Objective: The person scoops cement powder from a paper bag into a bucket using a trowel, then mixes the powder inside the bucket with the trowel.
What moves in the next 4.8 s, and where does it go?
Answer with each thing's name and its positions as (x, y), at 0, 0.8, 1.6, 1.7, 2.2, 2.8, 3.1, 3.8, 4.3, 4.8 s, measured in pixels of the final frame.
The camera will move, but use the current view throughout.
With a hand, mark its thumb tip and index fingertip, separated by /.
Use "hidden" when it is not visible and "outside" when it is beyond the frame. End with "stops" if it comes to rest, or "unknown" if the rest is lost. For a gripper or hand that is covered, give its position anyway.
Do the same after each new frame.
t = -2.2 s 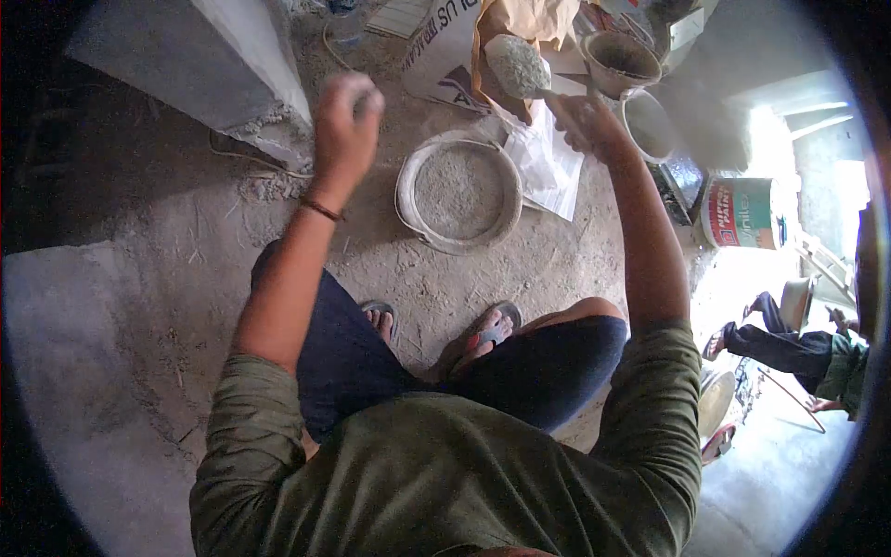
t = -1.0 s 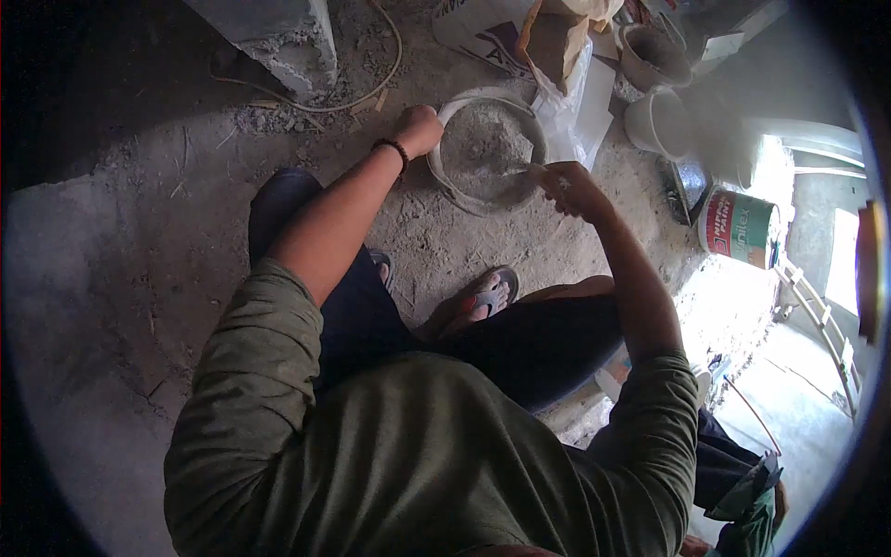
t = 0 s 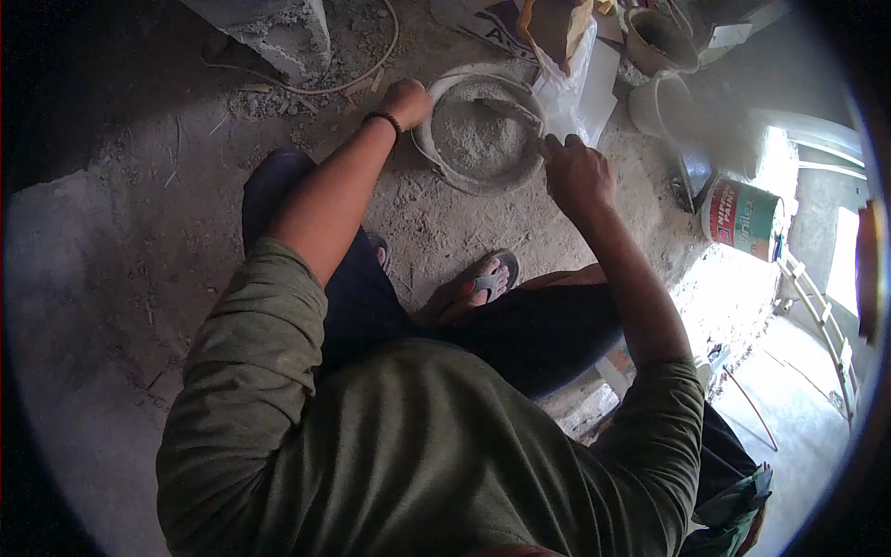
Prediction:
metal trowel with wooden handle: (529, 123) (573, 85) (547, 23) (541, 27) (544, 16) outside (582, 7) (533, 145) (518, 131) (538, 112)
right hand: (560, 160)/(555, 145) (592, 140)/(596, 113) (554, 39)/(557, 40) (546, 42)/(548, 41) (519, 37)/(520, 30) (559, 12)/(551, 13) (599, 34)/(589, 34) (565, 156)/(563, 163) (534, 146)/(538, 148) (568, 136)/(568, 134)

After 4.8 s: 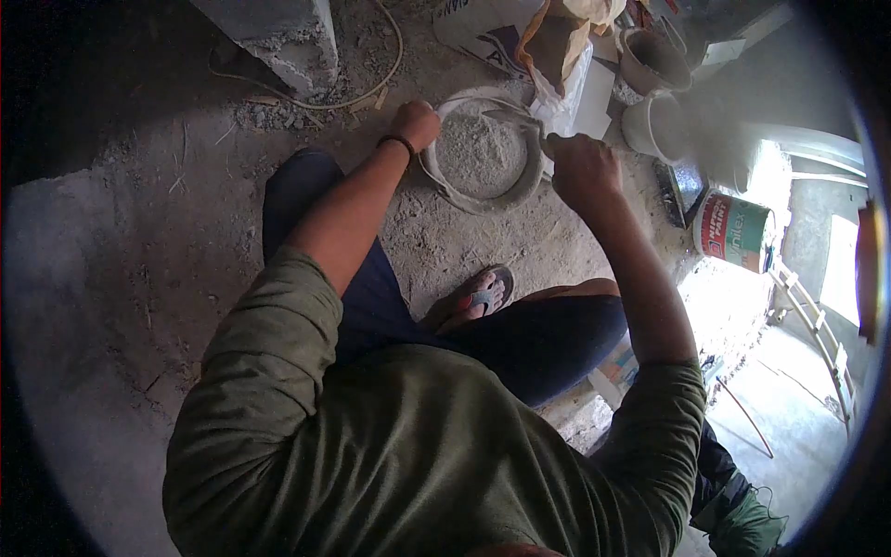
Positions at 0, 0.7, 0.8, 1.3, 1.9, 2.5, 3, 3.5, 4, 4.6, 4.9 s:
metal trowel with wooden handle: (535, 136) (499, 112) (475, 117) (511, 115) (484, 125) (483, 90) (475, 115) (480, 101) (457, 113) (476, 117) (461, 133)
left hand: (431, 117)/(427, 122) (434, 121)/(429, 125) (434, 122)/(430, 124) (433, 121)/(430, 124) (429, 113)/(425, 117) (422, 116)/(419, 113) (432, 103)/(426, 103) (438, 98)/(434, 98) stops
right hand: (563, 159)/(563, 157) (525, 135)/(529, 137) (502, 135)/(506, 136) (535, 150)/(534, 145) (506, 151)/(506, 146) (507, 84)/(512, 84) (490, 96)/(494, 95) (496, 84)/(501, 84) (475, 104)/(479, 101) (486, 102)/(490, 99) (473, 114)/(476, 110)

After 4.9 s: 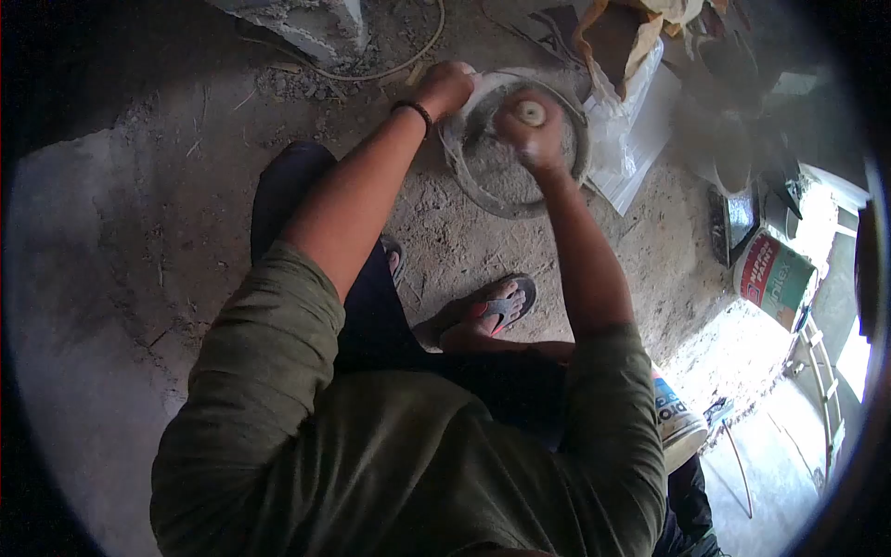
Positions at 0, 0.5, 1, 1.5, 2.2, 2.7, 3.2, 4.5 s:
metal trowel with wooden handle: (493, 128) (521, 125) (535, 115) (552, 112) (522, 136) (518, 120) (534, 107) (519, 83)
cement-coated bucket with wire handle: (517, 143) (514, 146) (519, 148) (514, 152) (506, 156) (500, 160) (499, 162) (503, 154)
left hand: (476, 84)/(472, 86) (468, 90)/(467, 89) (457, 107)/(454, 109) (468, 112)/(453, 112) (479, 102)/(467, 101) (475, 89)/(469, 87) (445, 107)/(437, 112) (479, 80)/(479, 88)
right hand: (511, 107)/(515, 102) (545, 97)/(548, 97) (573, 86)/(575, 83) (601, 96)/(600, 103) (573, 131)/(570, 130) (579, 130)/(577, 124) (591, 116)/(587, 112) (570, 89)/(568, 88)

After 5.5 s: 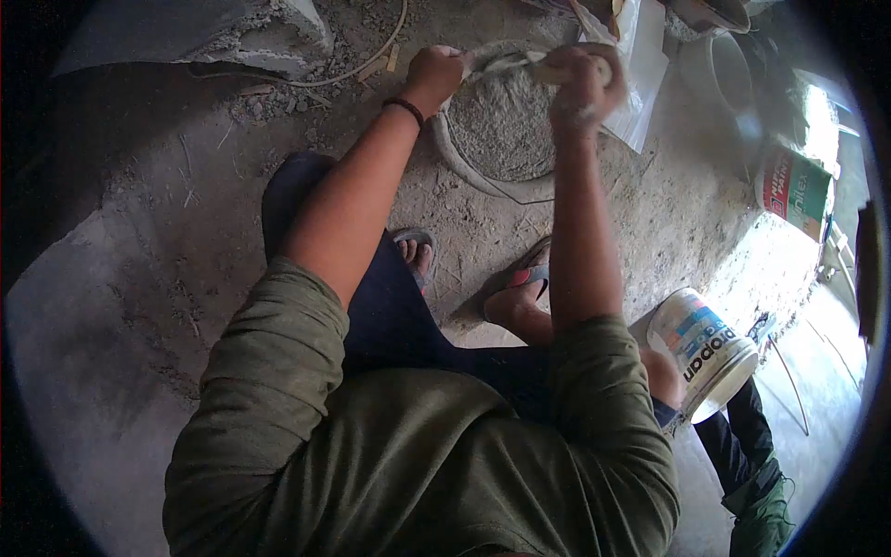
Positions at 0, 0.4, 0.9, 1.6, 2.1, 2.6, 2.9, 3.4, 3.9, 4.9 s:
metal trowel with wooden handle: (526, 58) (525, 66) (518, 65) (533, 58) (502, 71) (505, 64) (514, 89) (522, 87) (513, 97) (505, 94)
left hand: (469, 58)/(461, 67) (468, 61)/(460, 65) (468, 60)/(460, 62) (459, 58)/(456, 61) (458, 78)/(450, 72) (451, 78)/(444, 75) (453, 66)/(449, 70) (450, 72)/(443, 81) (471, 49)/(464, 57) (462, 66)/(450, 68)
right hand: (574, 61)/(573, 59) (580, 64)/(573, 60) (575, 50)/(567, 50) (596, 60)/(589, 56) (552, 60)/(550, 61) (557, 52)/(550, 51) (569, 68)/(562, 65) (586, 70)/(579, 68) (575, 93)/(567, 92) (550, 82)/(547, 83)

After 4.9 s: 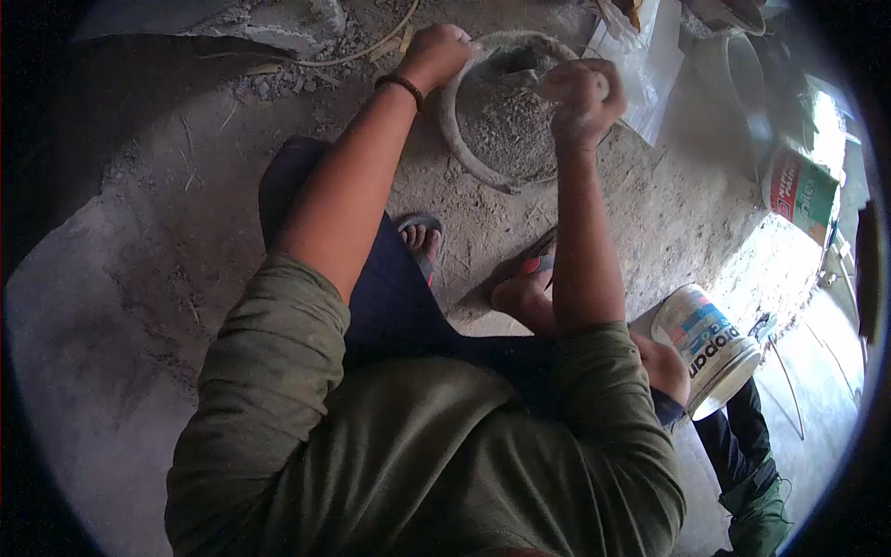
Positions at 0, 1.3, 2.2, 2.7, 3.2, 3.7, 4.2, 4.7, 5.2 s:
metal trowel with wooden handle: (529, 78) (563, 59) (555, 52) (559, 51) (542, 55) (540, 64) (546, 72) (557, 84) (608, 70)
cement-coated bucket with wire handle: (517, 111) (522, 108) (536, 96) (523, 108) (520, 110) (520, 111) (519, 110) (514, 112) (508, 111)
left hand: (481, 49)/(468, 50) (481, 26)/(466, 17) (504, 24)/(496, 17) (481, 39)/(471, 47) (479, 37)/(468, 48) (475, 38)/(461, 49) (471, 37)/(460, 47) (458, 50)/(445, 61) (489, 34)/(474, 38)
right hand: (576, 68)/(572, 69) (624, 49)/(619, 50) (596, 37)/(591, 40) (600, 42)/(592, 38) (597, 48)/(584, 42) (594, 55)/(581, 53) (604, 55)/(589, 54) (630, 88)/(614, 80) (700, 100)/(698, 98)

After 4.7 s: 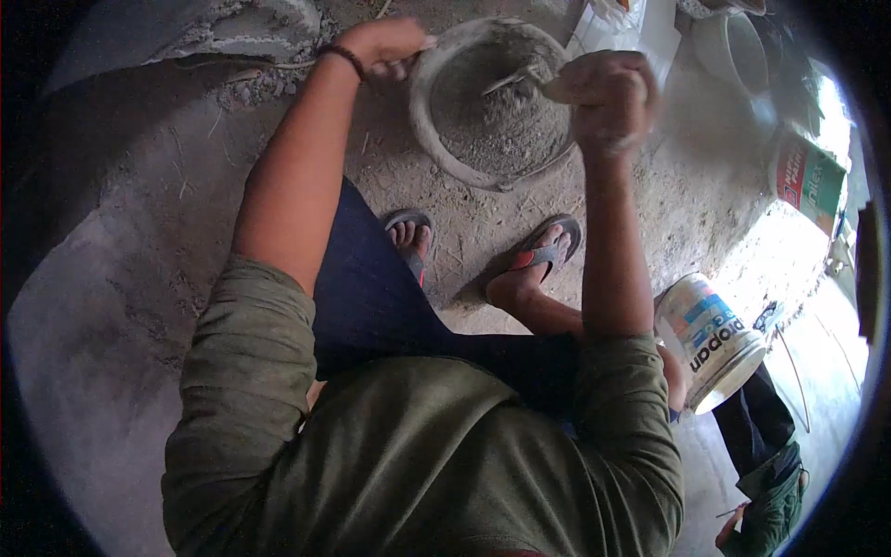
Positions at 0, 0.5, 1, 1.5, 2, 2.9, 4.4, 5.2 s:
metal trowel with wooden handle: (528, 72) (578, 52) (422, 39) (460, 49) (500, 58) (479, 71) (496, 84) (516, 74)
cement-coated bucket with wire handle: (494, 103) (490, 101) (475, 92) (479, 99) (484, 94) (476, 97) (490, 99) (487, 96)
left hand: (430, 42)/(420, 53) (464, 22)/(450, 27) (416, 16)/(417, 28) (457, 16)/(435, 23) (443, 9)/(431, 19) (435, 11)/(433, 35) (435, 35)/(437, 31) (409, 57)/(402, 55)
right hand: (611, 72)/(593, 64) (690, 83)/(688, 80) outside/(469, 2) (523, 17)/(521, 18) (575, 28)/(567, 29) (524, 46)/(518, 46) (495, 44)/(499, 36) (604, 5)/outside

